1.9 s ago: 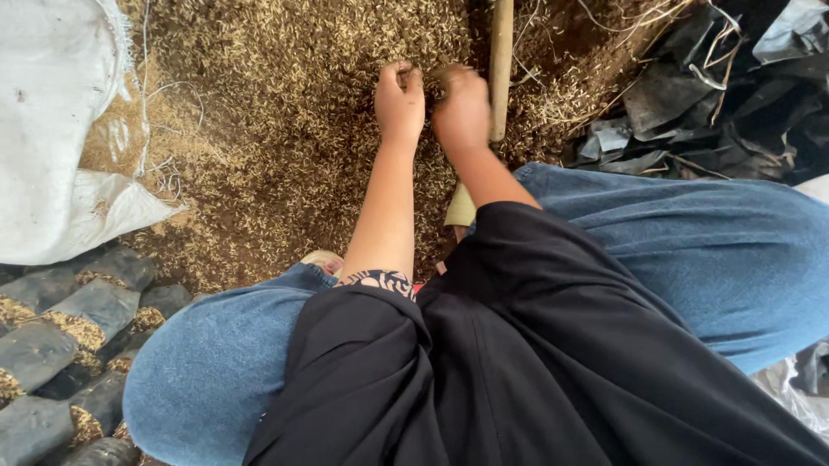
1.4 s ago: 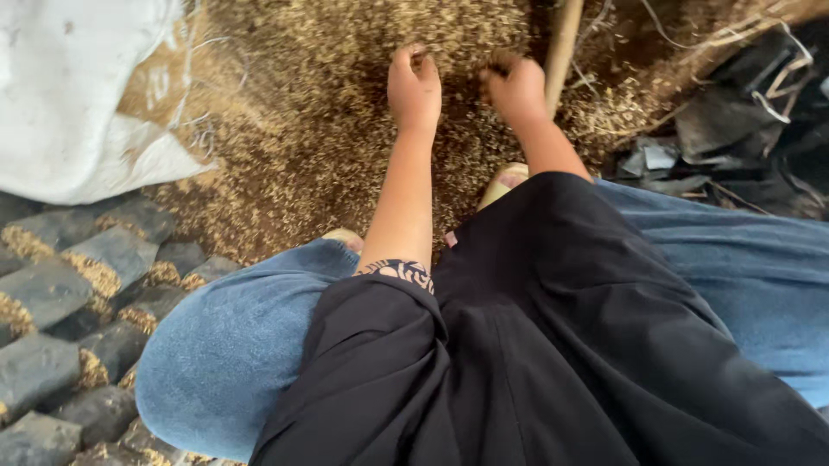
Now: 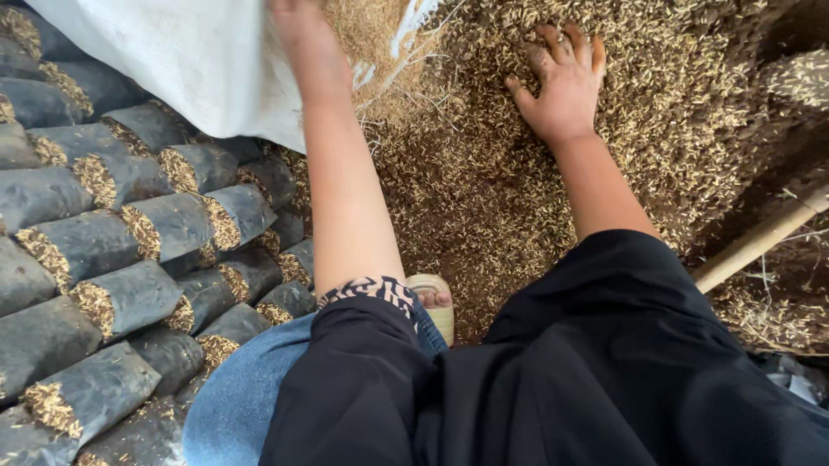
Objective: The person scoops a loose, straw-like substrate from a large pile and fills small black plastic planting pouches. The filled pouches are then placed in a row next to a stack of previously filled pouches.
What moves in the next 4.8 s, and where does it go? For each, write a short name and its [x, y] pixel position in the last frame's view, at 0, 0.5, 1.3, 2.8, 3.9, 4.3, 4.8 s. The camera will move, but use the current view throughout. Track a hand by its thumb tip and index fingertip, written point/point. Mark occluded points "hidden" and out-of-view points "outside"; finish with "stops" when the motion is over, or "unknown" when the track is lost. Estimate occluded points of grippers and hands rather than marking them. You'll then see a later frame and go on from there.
loose rice husk and soil mix: [538, 110] [538, 110] [521, 53] [493, 48] [540, 125] [540, 140] [490, 154]
right hand: [511, 83]/[527, 53] [499, 74]/[518, 40] [560, 21]/[561, 13] outside [599, 40]/[623, 24] [543, 86]/[572, 72] [502, 167]/[520, 141]

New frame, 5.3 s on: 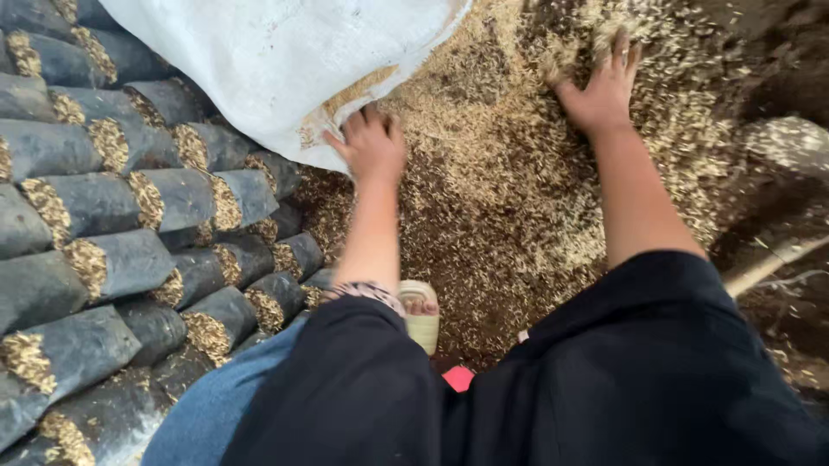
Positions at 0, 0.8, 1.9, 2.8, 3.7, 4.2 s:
loose rice husk and soil mix: [490, 123] [533, 114] [550, 140] [495, 140] [501, 173] [516, 164]
left hand: [397, 117]/[373, 108] [479, 139]/[448, 103] [523, 129]/[511, 107] [399, 145]/[373, 126] [459, 171]/[446, 157] [470, 142]/[450, 127]
right hand: [549, 72]/[592, 28] [528, 22]/outside [556, 67]/[564, 63] [524, 122]/[534, 99] [526, 152]/[522, 127] [556, 149]/[567, 124]

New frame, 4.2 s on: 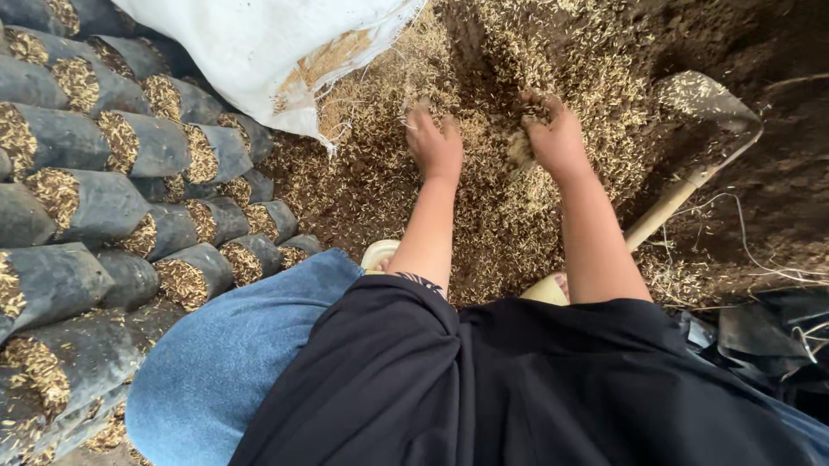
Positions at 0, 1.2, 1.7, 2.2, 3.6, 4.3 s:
loose rice husk and soil mix: [492, 140] [458, 155] [453, 138] [469, 178] [532, 120] [543, 107]
left hand: [447, 116]/[426, 101] [379, 132]/[339, 123] [400, 135]/[350, 119] [397, 140]/[358, 126] [517, 120]/[505, 89] [516, 106]/[517, 76]
right hand: [532, 125]/[542, 101] [480, 138]/[481, 117] [427, 78]/[468, 35] [474, 166]/[468, 147] [543, 131]/[567, 102] [576, 129]/[566, 94]

